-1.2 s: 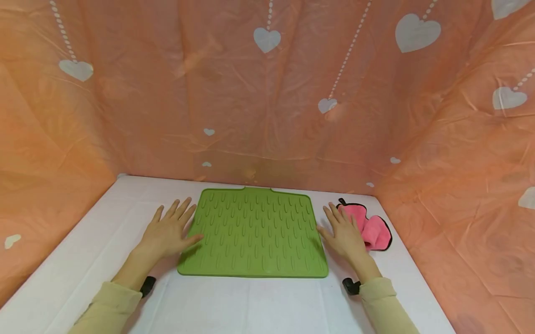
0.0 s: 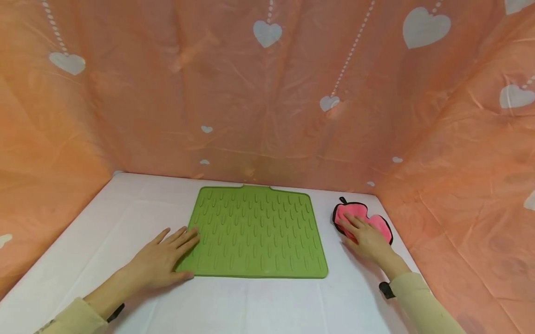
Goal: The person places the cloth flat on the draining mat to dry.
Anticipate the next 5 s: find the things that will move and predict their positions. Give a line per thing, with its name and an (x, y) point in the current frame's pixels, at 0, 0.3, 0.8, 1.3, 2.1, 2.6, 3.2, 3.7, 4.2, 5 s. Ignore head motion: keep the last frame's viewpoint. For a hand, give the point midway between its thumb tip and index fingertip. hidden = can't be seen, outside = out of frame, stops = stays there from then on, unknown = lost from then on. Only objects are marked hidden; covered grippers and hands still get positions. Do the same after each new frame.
pink cloth with black trim: (364, 224) (364, 224) (363, 223) (363, 222) (354, 223) (319, 208) (276, 213) (268, 224) (260, 227) (261, 228)
left hand: (194, 255) (194, 256) (194, 256) (193, 256) (193, 257) (194, 257) (193, 257) (194, 257) (194, 257) (214, 217)
right hand: (338, 230) (337, 228) (336, 228) (338, 226) (344, 209) (313, 195) (261, 199) (238, 222) (232, 240) (257, 221)

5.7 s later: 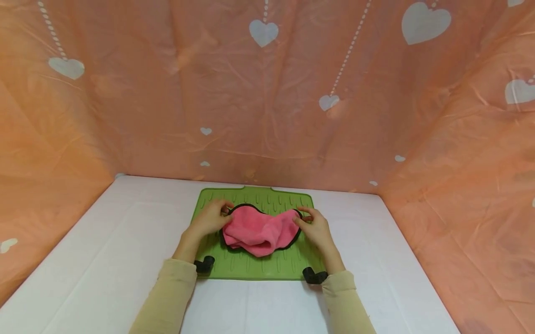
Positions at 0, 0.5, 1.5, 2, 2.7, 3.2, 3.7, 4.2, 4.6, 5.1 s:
pink cloth with black trim: (261, 230) (261, 230) (261, 225) (258, 216) (255, 222) (254, 223) (256, 220) stops
left hand: (230, 212) (230, 219) (224, 208) (216, 200) (213, 217) (218, 224) (214, 213) (215, 205) (218, 208) (233, 223)
right hand: (293, 213) (294, 220) (297, 215) (295, 211) (290, 225) (284, 224) (294, 211) (297, 212) (293, 214) (276, 223)

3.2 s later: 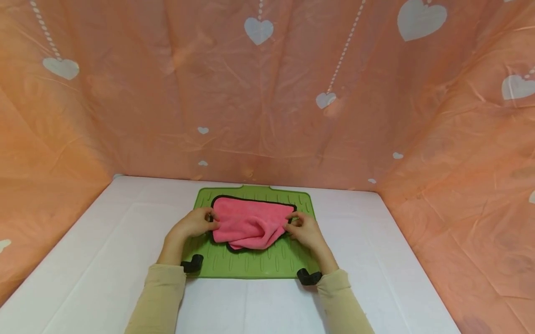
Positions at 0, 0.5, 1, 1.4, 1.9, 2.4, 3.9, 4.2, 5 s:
pink cloth with black trim: (252, 223) (254, 219) (258, 214) (257, 217) (257, 218) (257, 218) (258, 214) (260, 211) (257, 217)
left hand: (215, 224) (211, 213) (213, 205) (216, 208) (230, 222) (234, 229) (235, 215) (231, 206) (232, 221)
right hand: (282, 224) (292, 210) (295, 211) (291, 214) (274, 223) (262, 236) (276, 223) (283, 216) (278, 226)

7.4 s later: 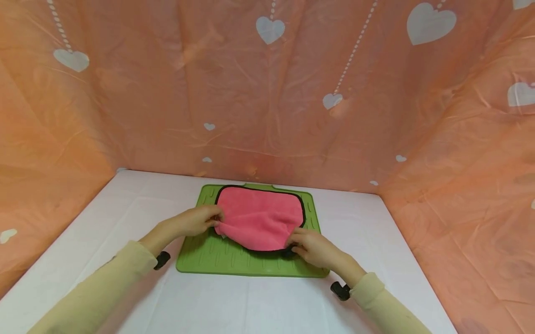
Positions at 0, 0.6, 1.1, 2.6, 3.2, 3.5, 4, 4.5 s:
pink cloth with black trim: (259, 217) (259, 219) (259, 220) (255, 224) stops
left hand: (218, 225) (219, 228) (223, 240) (211, 252) (210, 253) (206, 242) (210, 246) (210, 247)
right hand: (286, 250) (284, 255) (288, 256) (284, 249) (286, 250) (294, 242) (285, 241) (286, 236)

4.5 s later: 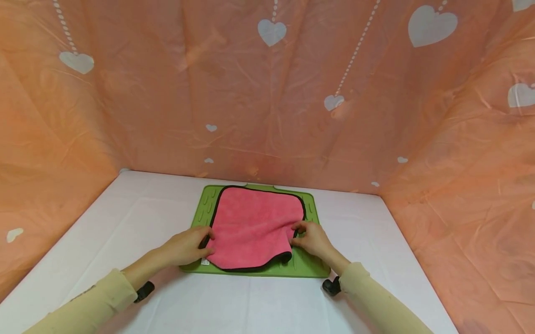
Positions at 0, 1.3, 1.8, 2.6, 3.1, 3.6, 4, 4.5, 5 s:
left hand: (212, 247) (213, 242) (212, 244) (211, 254) (212, 235) (219, 204) (220, 201) stops
right hand: (287, 236) (299, 230) (301, 245) (302, 255) (307, 235) (304, 209) (299, 208) stops

